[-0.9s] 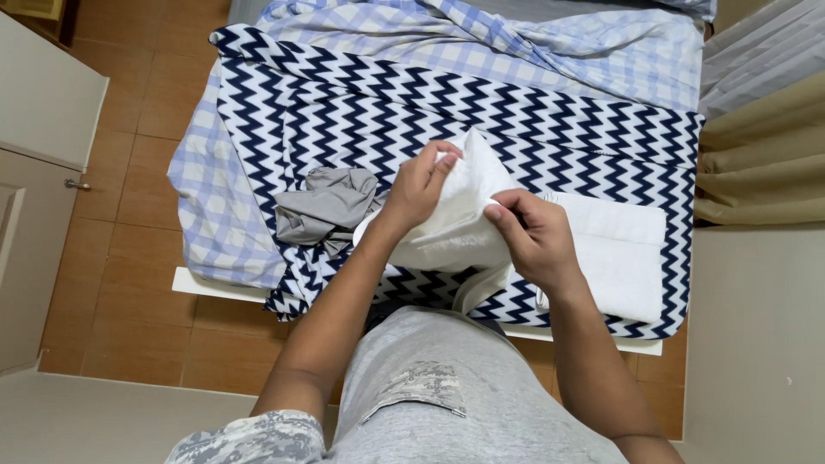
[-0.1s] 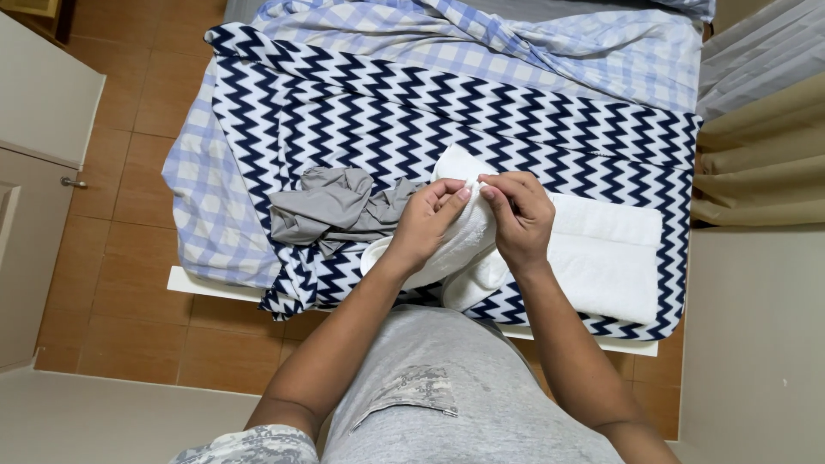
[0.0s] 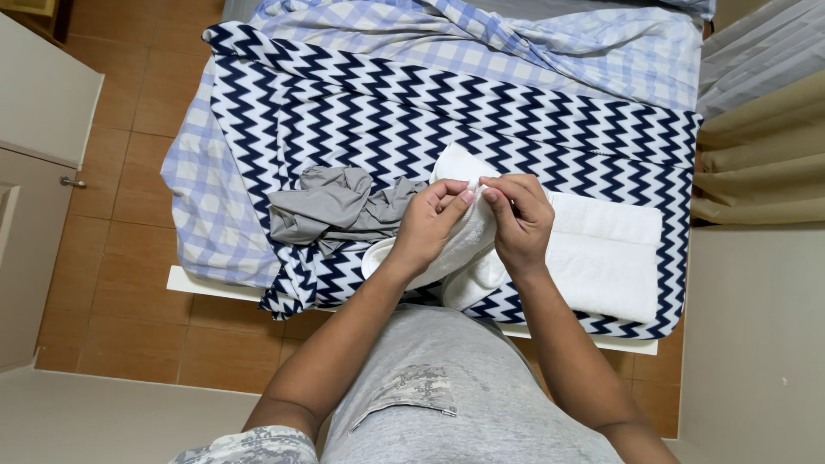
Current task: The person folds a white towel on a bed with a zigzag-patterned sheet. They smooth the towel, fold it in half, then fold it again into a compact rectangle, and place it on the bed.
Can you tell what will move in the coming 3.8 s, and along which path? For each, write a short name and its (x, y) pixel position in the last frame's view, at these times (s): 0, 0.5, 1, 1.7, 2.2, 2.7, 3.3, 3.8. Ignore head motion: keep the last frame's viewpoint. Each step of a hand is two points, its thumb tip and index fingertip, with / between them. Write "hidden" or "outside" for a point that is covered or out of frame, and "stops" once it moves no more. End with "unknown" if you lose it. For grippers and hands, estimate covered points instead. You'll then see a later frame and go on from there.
right hand: (483, 191)/(482, 182) (489, 191)/(480, 178) (485, 193)/(490, 191) (497, 194)/(496, 192) (492, 199)/(493, 192) (490, 201)/(492, 194) stops

